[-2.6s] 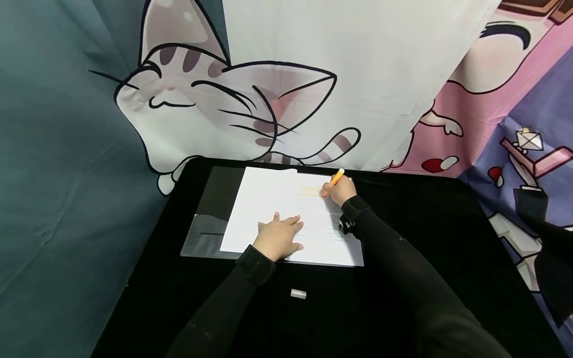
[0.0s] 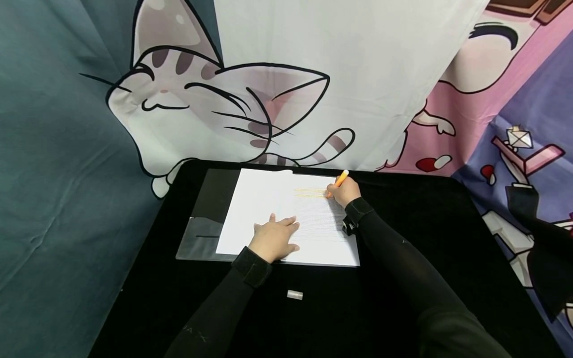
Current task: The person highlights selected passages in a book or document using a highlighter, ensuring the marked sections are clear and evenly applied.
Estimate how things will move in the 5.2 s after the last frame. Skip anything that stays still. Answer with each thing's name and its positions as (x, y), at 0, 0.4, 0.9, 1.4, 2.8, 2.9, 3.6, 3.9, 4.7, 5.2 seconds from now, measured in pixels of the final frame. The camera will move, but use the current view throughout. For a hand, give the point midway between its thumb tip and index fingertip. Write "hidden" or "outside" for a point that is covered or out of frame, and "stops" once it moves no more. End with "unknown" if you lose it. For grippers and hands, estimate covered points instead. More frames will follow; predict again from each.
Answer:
orange highlighter: (338, 183) (340, 183) (341, 183) (344, 183) (348, 183) (349, 183) (352, 183) (351, 183) (311, 183) (309, 184)
right hand: (326, 188) (328, 188) (329, 188) (332, 188) (335, 189) (336, 189) (339, 189) (339, 190) (296, 187) (294, 190)

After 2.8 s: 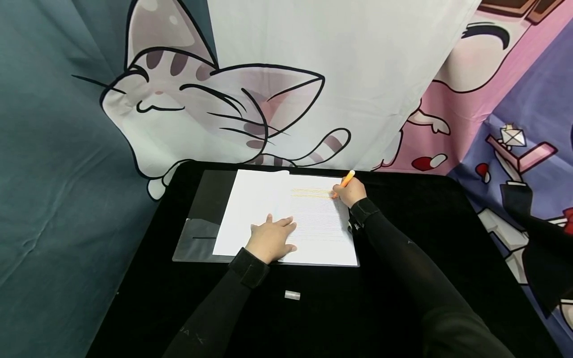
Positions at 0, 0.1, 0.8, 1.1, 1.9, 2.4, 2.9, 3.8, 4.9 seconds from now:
orange highlighter: (345, 183) (345, 183) (348, 182) (348, 182) (307, 183) stops
right hand: (332, 189) (332, 189) (336, 189) (335, 190) (292, 187) (291, 190) (290, 191) (290, 191) (296, 191)

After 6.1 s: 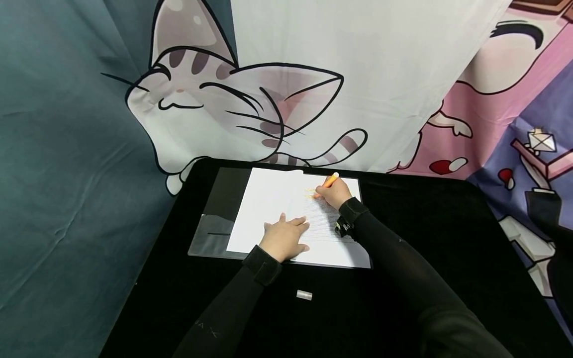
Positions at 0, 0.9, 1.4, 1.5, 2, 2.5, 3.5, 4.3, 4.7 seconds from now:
orange highlighter: (327, 185) (330, 185) (332, 185) (332, 185) (334, 185) (336, 186) (338, 185) stops
right hand: (314, 191) (318, 191) (320, 192) (320, 191) (322, 191) (323, 192) (326, 191) stops

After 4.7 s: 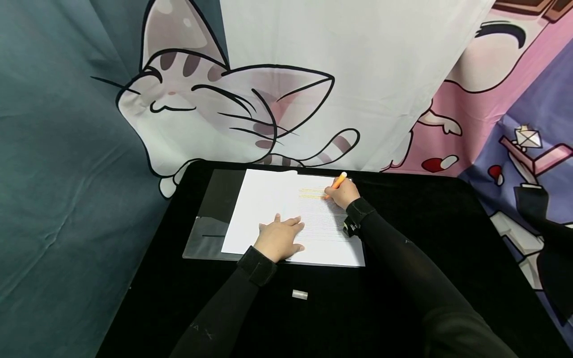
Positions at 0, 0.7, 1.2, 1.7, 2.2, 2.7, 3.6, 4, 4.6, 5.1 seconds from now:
orange highlighter: (336, 184) (337, 185) (339, 185) (341, 185) (343, 185) (346, 185) (347, 185) stops
right hand: (324, 192) (326, 191) (327, 191) (329, 192) (331, 192) (332, 192) (334, 192) stops

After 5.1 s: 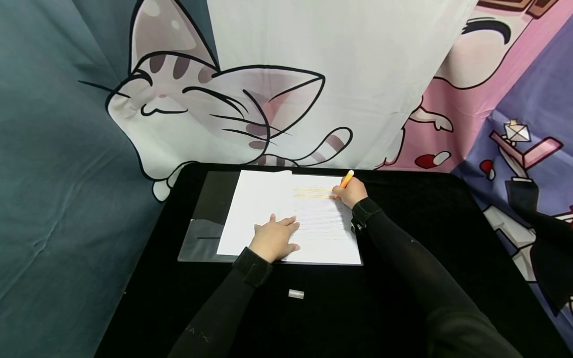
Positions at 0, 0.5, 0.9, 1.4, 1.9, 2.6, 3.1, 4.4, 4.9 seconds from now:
orange highlighter: (345, 183) (345, 183) (347, 182) (348, 182) (350, 183) (367, 186) (374, 193) (370, 190) (368, 189)
clear highlighter cap: (296, 294) (296, 294) (296, 294) (296, 294) (296, 294) (296, 294) (296, 294) (297, 295) (303, 246)
right hand: (332, 191) (333, 191) (334, 190) (336, 190) (337, 191) (346, 185) (354, 186) (353, 186) (357, 184)

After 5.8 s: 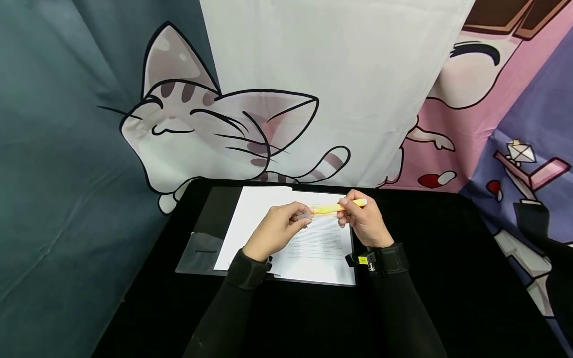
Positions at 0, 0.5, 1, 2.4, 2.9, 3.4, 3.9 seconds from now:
orange highlighter: (340, 207) (336, 211) (332, 210) (371, 223) stops
clear highlighter cap: (304, 216) (309, 218) (308, 215) (365, 212) stops
white document pages: (253, 223) (253, 223) (253, 223) (258, 228) (260, 228) (265, 220) (301, 219)
left hand: (304, 218) (306, 220) (305, 220) (230, 248) (231, 250) (241, 234) (298, 228)
right hand: (335, 204) (331, 208) (328, 208) (366, 230) (334, 236) (334, 237) (336, 231)

